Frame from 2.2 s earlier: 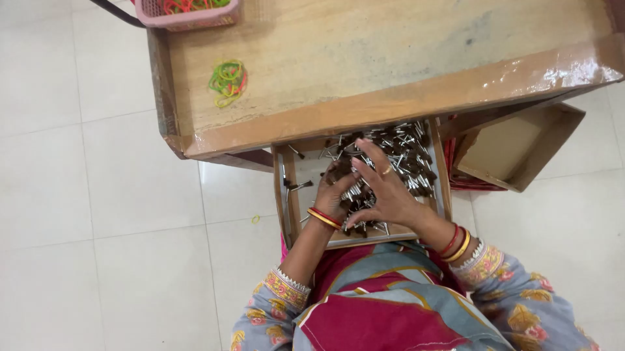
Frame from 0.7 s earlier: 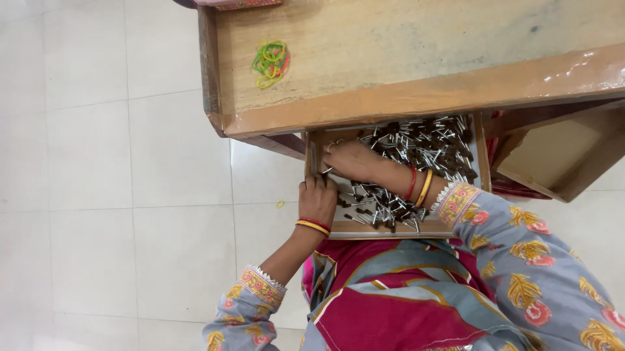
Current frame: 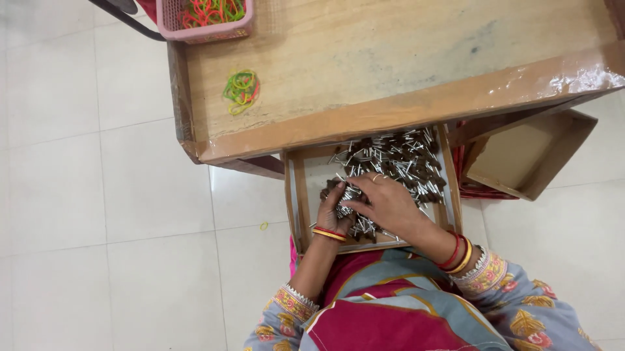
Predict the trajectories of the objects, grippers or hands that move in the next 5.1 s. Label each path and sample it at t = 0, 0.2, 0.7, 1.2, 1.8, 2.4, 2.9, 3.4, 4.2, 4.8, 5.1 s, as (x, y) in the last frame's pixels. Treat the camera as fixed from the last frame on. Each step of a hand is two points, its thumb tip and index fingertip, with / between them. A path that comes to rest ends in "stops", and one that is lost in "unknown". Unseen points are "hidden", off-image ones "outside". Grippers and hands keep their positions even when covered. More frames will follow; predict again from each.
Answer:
bundle of brush tips with metal ferrules: (352, 208) (356, 211) (351, 214) (345, 200) (343, 197) (355, 197) (338, 199) (348, 204) (349, 208) (351, 206) (354, 205)
left hand: (341, 184)/(343, 177) (355, 196)/(359, 179) (360, 207)/(366, 173) (349, 189)/(345, 172) (345, 187)/(340, 169) (368, 207)/(342, 158) (340, 182)/(348, 176) (350, 192)/(359, 181) (355, 198)/(364, 177) (361, 200)/(363, 173) (363, 198)/(364, 174)
right hand: (346, 202)/(349, 183) (351, 232)/(334, 173) (350, 228)/(324, 181) (364, 185)/(356, 178) (365, 186)/(359, 180) (351, 195)/(340, 177) (347, 196)/(343, 186) (351, 221)/(319, 168) (353, 226)/(323, 170) (356, 213)/(329, 166) (355, 216)/(327, 166)

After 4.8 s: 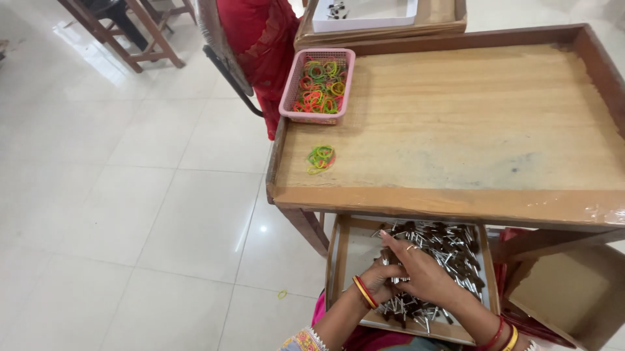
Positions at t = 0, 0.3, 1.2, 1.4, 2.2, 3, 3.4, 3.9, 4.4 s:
bundle of brush tips with metal ferrules: (394, 274) (397, 275) (399, 266) (400, 266) (416, 261) (421, 247) (434, 199) (427, 212) (411, 187)
yellow rubber band: hidden hidden hidden hidden hidden (335, 138) (440, 200) (434, 210) (417, 184)
left hand: (405, 271)/(410, 249) (407, 271)/(411, 250) (419, 287)/(392, 234) (420, 286)/(379, 228) (332, 188)/(333, 185) (334, 132)/(340, 123) (451, 237)/(452, 195) (447, 232)/(447, 189) (427, 198)/(428, 153)
right hand: (398, 283)/(384, 230) (397, 285)/(382, 230) (384, 274)/(396, 256) (384, 272)/(394, 258) (419, 241)/(416, 243) (422, 219)/(416, 228) (447, 176)/(436, 181) (429, 182)/(418, 188) (424, 163)/(411, 166)

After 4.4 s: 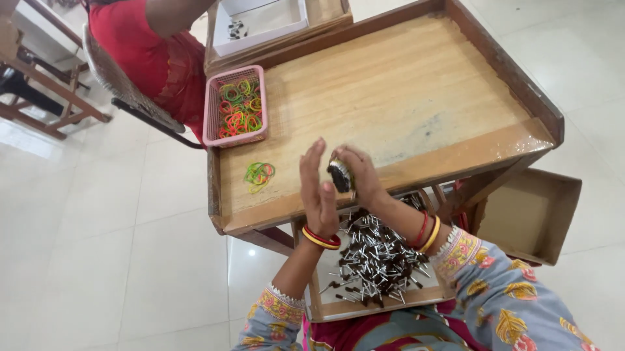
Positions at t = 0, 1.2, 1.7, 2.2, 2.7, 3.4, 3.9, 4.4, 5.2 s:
bundle of brush tips with metal ferrules: (340, 176) (336, 158) (318, 149) (316, 146) stops
yellow rubber band: (347, 173) (329, 158) (314, 160) (310, 146) (313, 150) (317, 156) stops
shallow cardboard tray with white lining: (373, 256) (373, 256) (373, 256) (373, 256) (373, 256) (375, 246) (380, 245) (369, 234) (369, 234)
left hand: (334, 182)/(326, 144) (330, 141)/(337, 142) (307, 138)/(318, 140) (302, 133)/(310, 135) (319, 144)/(310, 141) (390, 213)/(385, 197) (400, 275)/(404, 230) (390, 260)/(386, 242) (367, 277)/(376, 258)
right hand: (340, 153)/(332, 159) (351, 149)/(346, 143) (333, 162)/(337, 154) (338, 164)/(332, 156) (362, 155)/(362, 153) (440, 248)/(449, 221) (447, 250)/(448, 228) (382, 252)/(373, 237) (378, 236)/(372, 214)

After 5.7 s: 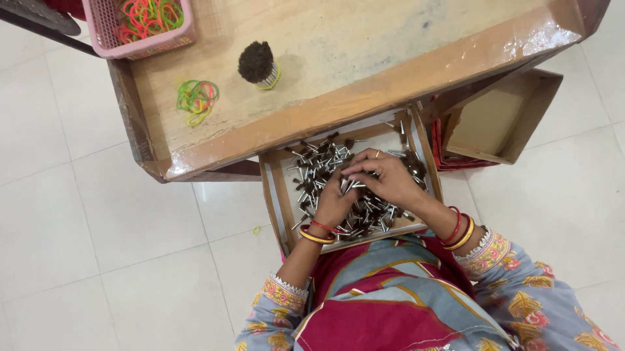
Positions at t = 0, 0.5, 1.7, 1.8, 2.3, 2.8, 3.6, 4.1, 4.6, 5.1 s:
bunch of brush tips with metal ferrules: (348, 185) (352, 199) hidden hidden (349, 196) (345, 202) (344, 197) (344, 194) (345, 205) (342, 198)
left hand: (357, 189)/(353, 168) (357, 184)/(359, 168) (338, 186)/(336, 174) (345, 193)/(340, 175) (343, 179)/(350, 165) (351, 194)/(349, 166) (342, 205)/(341, 188) (334, 176)/(345, 168) (349, 191)/(348, 169) (342, 184)/(346, 174)
right hand: (353, 181)/(344, 170) (347, 216)/(332, 167) (352, 171)/(344, 159) (346, 186)/(336, 167) (343, 217)/(326, 175) (352, 183)/(342, 177) (345, 184)/(335, 167) (343, 200)/(334, 176) (342, 225)/(317, 177) (353, 185)/(343, 180)

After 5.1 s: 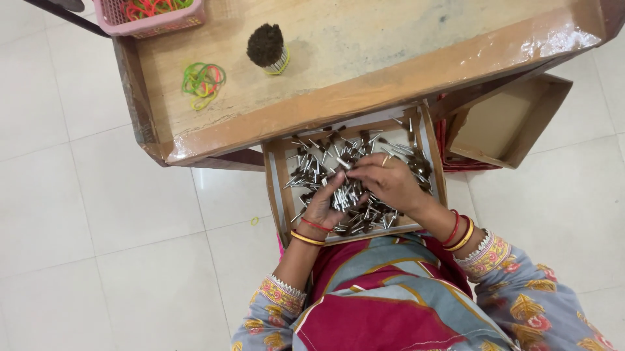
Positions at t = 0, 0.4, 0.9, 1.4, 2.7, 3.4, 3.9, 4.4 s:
bunch of brush tips with metal ferrules: (347, 194) (319, 183) (340, 186) (346, 200) (338, 190) (347, 197) (339, 180) (347, 193)
left hand: (347, 180)/(351, 170) (327, 189)/(313, 156) (349, 192)/(343, 176) (351, 185)/(349, 166) (358, 195)/(345, 160) (355, 195)/(354, 167) (357, 189)/(342, 158) (361, 202)/(348, 159)
right hand: (359, 182)/(349, 176) (344, 212)/(328, 174) (341, 188)/(329, 173) (341, 218)/(321, 174) (347, 217)/(330, 177) (344, 224)/(324, 182) (351, 190)/(344, 183) (348, 221)/(330, 182)

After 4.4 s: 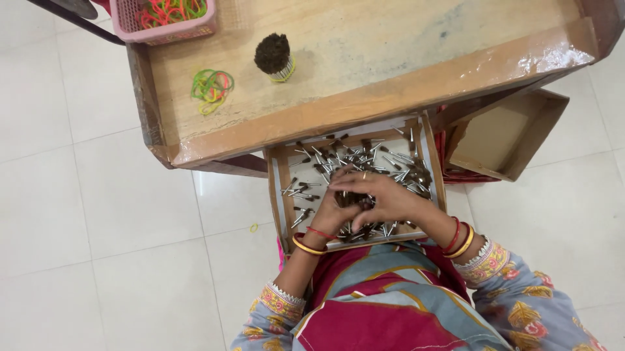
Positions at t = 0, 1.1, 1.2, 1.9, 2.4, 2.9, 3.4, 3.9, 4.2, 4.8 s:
bunch of brush tips with metal ferrules: (350, 198) (343, 196) (342, 195) (344, 198) (337, 185) (346, 195) (342, 199) (350, 210) (338, 188) (347, 201)
left hand: (363, 207)/(351, 165) (361, 201)/(339, 158) (361, 199)/(345, 163) (357, 209)/(348, 167) (356, 191)/(347, 164) (366, 205)/(339, 157) (344, 183)/(345, 172) (357, 196)/(358, 169) (354, 202)/(344, 166) (347, 187)/(346, 173)
right hand: (351, 225)/(334, 186) (348, 206)/(335, 191) (353, 199)/(338, 194) (347, 223)/(330, 189) (361, 188)/(351, 182) (347, 212)/(336, 187) (352, 202)/(343, 184) (344, 222)/(320, 182) (347, 200)/(337, 182) (351, 207)/(340, 185)

